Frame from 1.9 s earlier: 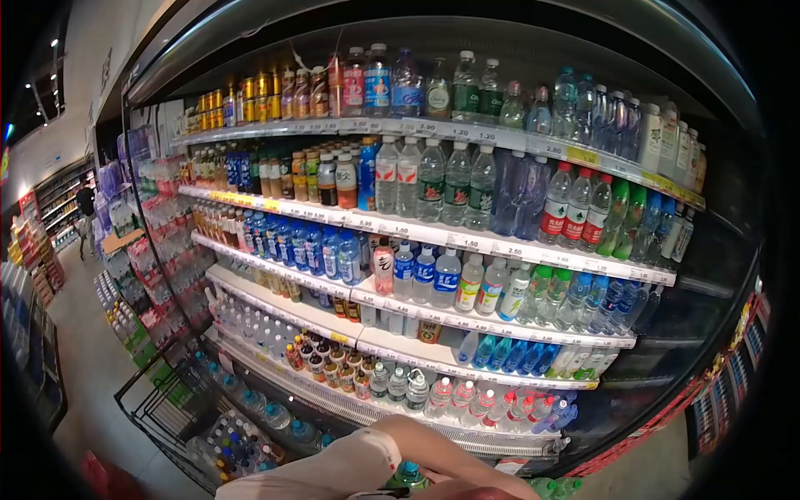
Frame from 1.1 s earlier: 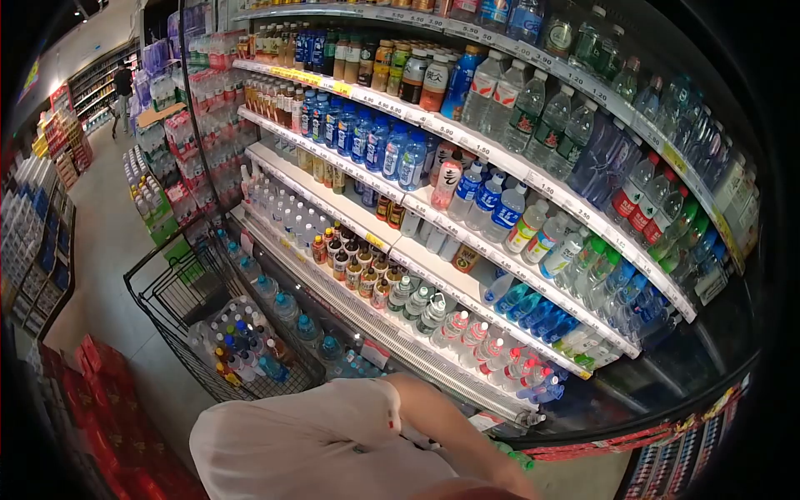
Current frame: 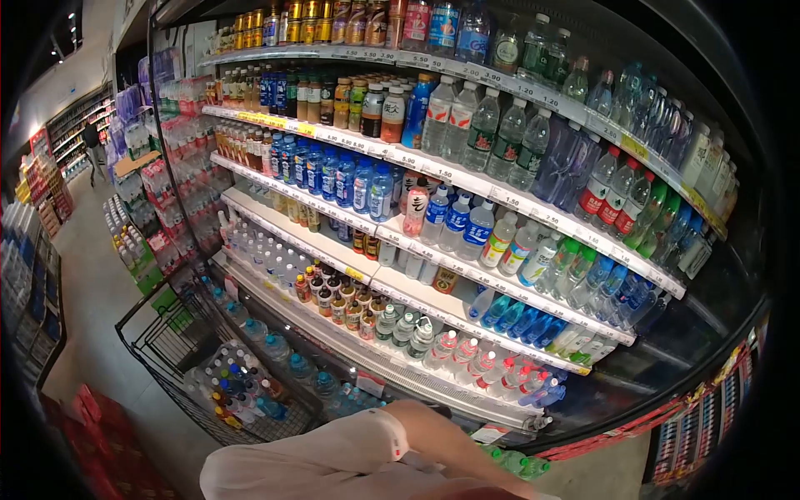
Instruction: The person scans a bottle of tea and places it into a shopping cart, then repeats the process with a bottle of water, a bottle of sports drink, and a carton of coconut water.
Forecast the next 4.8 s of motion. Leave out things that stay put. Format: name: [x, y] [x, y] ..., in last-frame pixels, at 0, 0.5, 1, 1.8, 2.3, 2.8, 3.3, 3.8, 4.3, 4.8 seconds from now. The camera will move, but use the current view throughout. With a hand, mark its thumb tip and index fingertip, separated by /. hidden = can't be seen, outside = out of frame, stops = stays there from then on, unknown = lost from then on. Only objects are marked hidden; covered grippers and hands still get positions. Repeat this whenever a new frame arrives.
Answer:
black handheld barcode scanner: [439, 411] [435, 416] [465, 422] [492, 425] [486, 423] [481, 420] [481, 416] [452, 437] [418, 450] [350, 437]
clear bottle with white cap: [481, 304] [481, 304] [481, 304] [481, 304] [481, 304] [476, 303] [430, 343] [401, 402] [392, 420] [329, 407]
left hand: outside outside outside [602, 463]/[607, 472] [480, 311]/[471, 302] [485, 305]/[474, 297] [419, 319]/[427, 329] [405, 380]/[408, 390] [406, 401]/[402, 402] [342, 393]/[346, 394]
right hand: [431, 428]/[432, 421] [427, 434]/[430, 431] [456, 435]/[457, 438] [485, 439]/[486, 441] [476, 433]/[479, 441] [468, 426]/[468, 437] [472, 427]/[471, 434] [456, 454]/[456, 444] [428, 466]/[423, 448] [357, 454]/[359, 442]

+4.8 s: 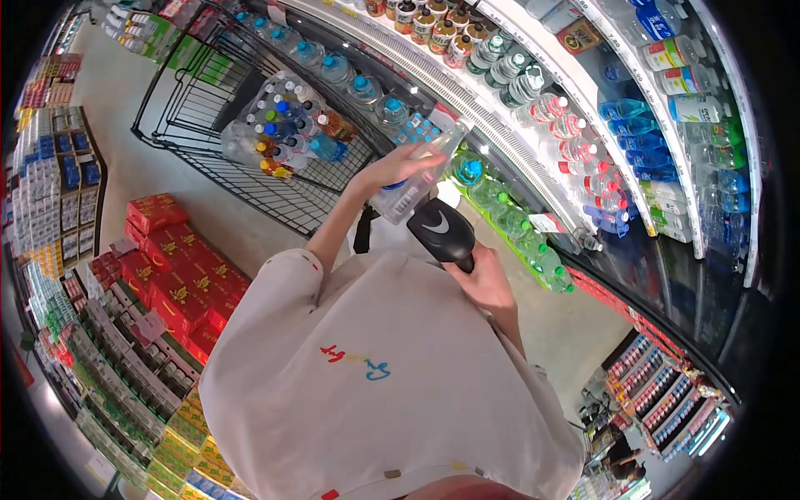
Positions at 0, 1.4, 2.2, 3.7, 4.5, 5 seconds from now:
black handheld barcode scanner: [444, 232] [423, 202] [439, 214] [594, 256] [580, 214] [494, 219]
clear bottle with white cap: [418, 176] [303, 171] [306, 163] hidden hidden hidden
teal-capped water bottle with blue label: [622, 110] [622, 110] [622, 110] [625, 119] [530, 139] [476, 154]
left hand: [443, 160]/[442, 156] [311, 162]/[297, 162] [313, 153]/[310, 161] [634, 115]/[627, 103] [541, 93]/[546, 118] [509, 112]/[502, 138]
right hand: [449, 263]/[453, 241] [415, 227]/[426, 216] [427, 236]/[436, 233] [590, 268]/[588, 266] [576, 233]/[575, 227] [499, 249]/[502, 228]

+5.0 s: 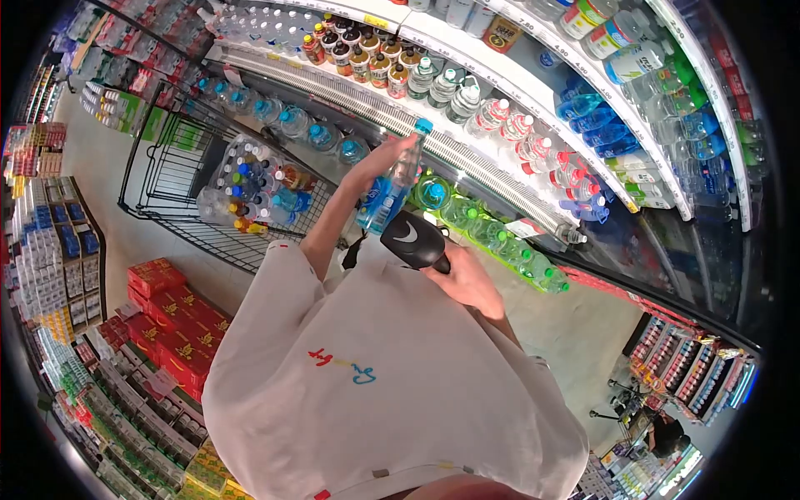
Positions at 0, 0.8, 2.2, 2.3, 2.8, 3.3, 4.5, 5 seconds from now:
black handheld barcode scanner: [416, 241] [402, 275] [409, 241] [394, 236] [375, 237] [387, 230] [562, 267] [564, 262]
teal-capped water bottle with blue label: [392, 184] [386, 222] [266, 245] [266, 241] [268, 227] stops
teal-capped water bottle with blue label: [579, 106] [579, 106] [579, 106] [579, 106] [579, 106] [579, 106] [579, 108] [562, 101]
left hand: [415, 134]/[418, 160] [413, 174]/[417, 194] [258, 227]/[259, 233] [261, 228]/[260, 235] [268, 226]/[268, 235] [278, 225]/[277, 231] [587, 113]/[570, 94] [566, 83]/[557, 82]
right hand: [426, 269]/[427, 249] [411, 300]/[414, 276] [408, 265]/[418, 260] [393, 259]/[405, 255] [368, 257]/[381, 251] [382, 250]/[397, 243] [556, 283]/[556, 279] [558, 278]/[557, 279]

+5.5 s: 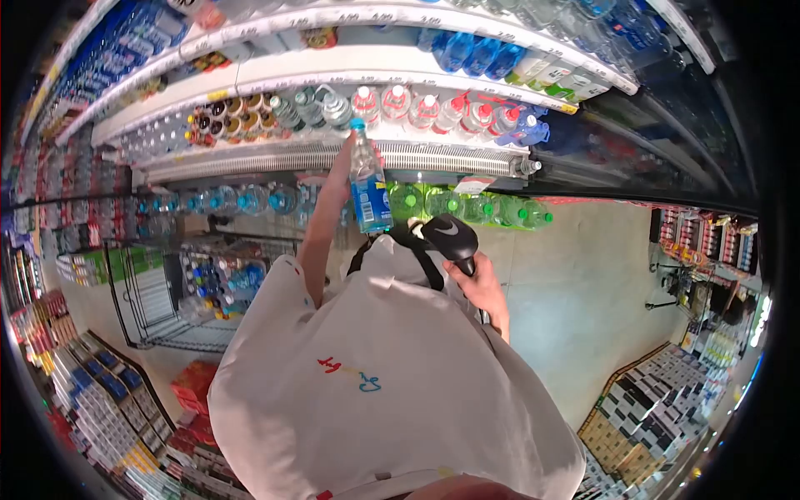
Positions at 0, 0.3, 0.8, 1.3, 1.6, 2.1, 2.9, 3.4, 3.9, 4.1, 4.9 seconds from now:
black handheld barcode scanner: [451, 240] [419, 263] [390, 299] [417, 335] [420, 353] [381, 357] [272, 354] [264, 343] [269, 335] [271, 329] [364, 284]
teal-capped water bottle with blue label: [368, 184] [359, 217] [366, 248] [392, 285] [389, 310] [350, 314] [249, 322] [237, 325] [244, 314] [248, 310] [248, 320]
left hand: [351, 131]/[371, 146] [361, 158]/[376, 178] [393, 191]/[395, 211] [421, 230]/[419, 247] [417, 253]/[416, 270] [366, 261]/[374, 274] [232, 281]/[249, 285] [227, 317]/[227, 317] [241, 319]/[241, 320] [245, 316]/[243, 316] [249, 265]/[237, 268]
right hand: [447, 264]/[452, 257] [420, 289]/[428, 280] [403, 325]/[403, 303] [433, 356]/[428, 331] [436, 370]/[430, 349] [399, 373]/[388, 352] [285, 375]/[284, 358] [270, 362]/[273, 346] [272, 356]/[280, 345] [274, 351]/[283, 341] [372, 306]/[378, 289]

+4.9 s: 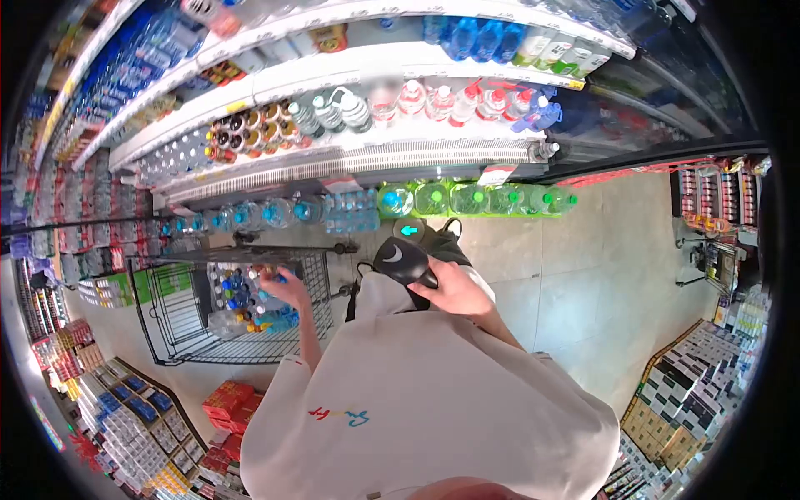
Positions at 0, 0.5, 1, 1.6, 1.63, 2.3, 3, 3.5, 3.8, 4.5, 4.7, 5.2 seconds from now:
black handheld barcode scanner: [404, 262] [522, 202] [547, 198] [520, 201] [519, 202] [451, 273] [393, 314] [406, 308] [422, 304] [396, 305] [367, 296] [327, 295]
blue water bottle with blue cap: [461, 39] [461, 39] [475, 40] [438, 137] [440, 143] [407, 229] [375, 259] [373, 257] [381, 260] [351, 284] [284, 299] [279, 282]
left hand: [280, 266]/[268, 270] [459, 62]/[438, 55] [473, 25]/[462, 19] [410, 81]/[418, 99] [411, 87]/[419, 105] [426, 167]/[426, 185] [403, 207]/[405, 220] [397, 200]/[398, 214] [400, 199]/[400, 212] [342, 231]/[349, 236] [259, 266]/[265, 261] [268, 275]/[271, 285]
right hand: [413, 285]/[418, 267] [528, 227]/[526, 208] [550, 220]/[551, 216] [527, 222]/[525, 210] [526, 224]/[524, 210] [467, 295]/[460, 269] [409, 339]/[408, 316] [427, 329]/[417, 306] [443, 320]/[431, 299] [414, 321]/[402, 301] [378, 315]/[375, 299] [330, 317]/[342, 306]

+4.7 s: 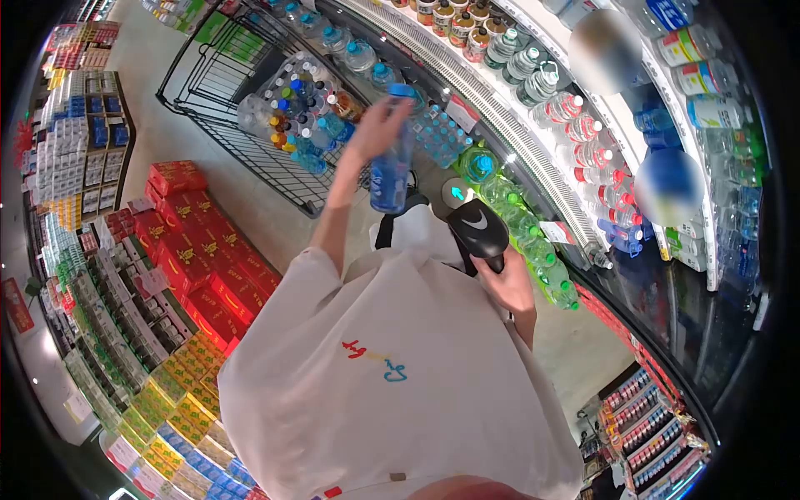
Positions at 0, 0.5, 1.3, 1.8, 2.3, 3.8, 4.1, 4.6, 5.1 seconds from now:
black handheld barcode scanner: [480, 232] [442, 195] [472, 207] [556, 247] [606, 299] [581, 275] [548, 257] [517, 241] [523, 260]
blue water bottle with blue cap: [392, 155] [353, 129] [351, 125] hidden hidden hidden hidden hidden hidden
blue water bottle with blue cap: [661, 165] [661, 165] [661, 165] [661, 165] [660, 163] [538, 194] [520, 192] [502, 188] [504, 187]
left hand: [409, 107]/[407, 108] [350, 115]/[342, 124] [356, 116]/[351, 127] [400, 96]/[385, 86] [671, 187]/[665, 160] [612, 187]/[598, 190] [594, 184]/[581, 191] [575, 177]/[561, 185] [578, 183]/[566, 191]
right hand: [475, 257]/[481, 241] [432, 216]/[446, 217] [463, 230]/[476, 228] [549, 267]/[555, 256] [598, 313]/[601, 303] [573, 301]/[583, 277] [542, 287]/[555, 260] [512, 274]/[526, 253] [518, 294]/[531, 270]

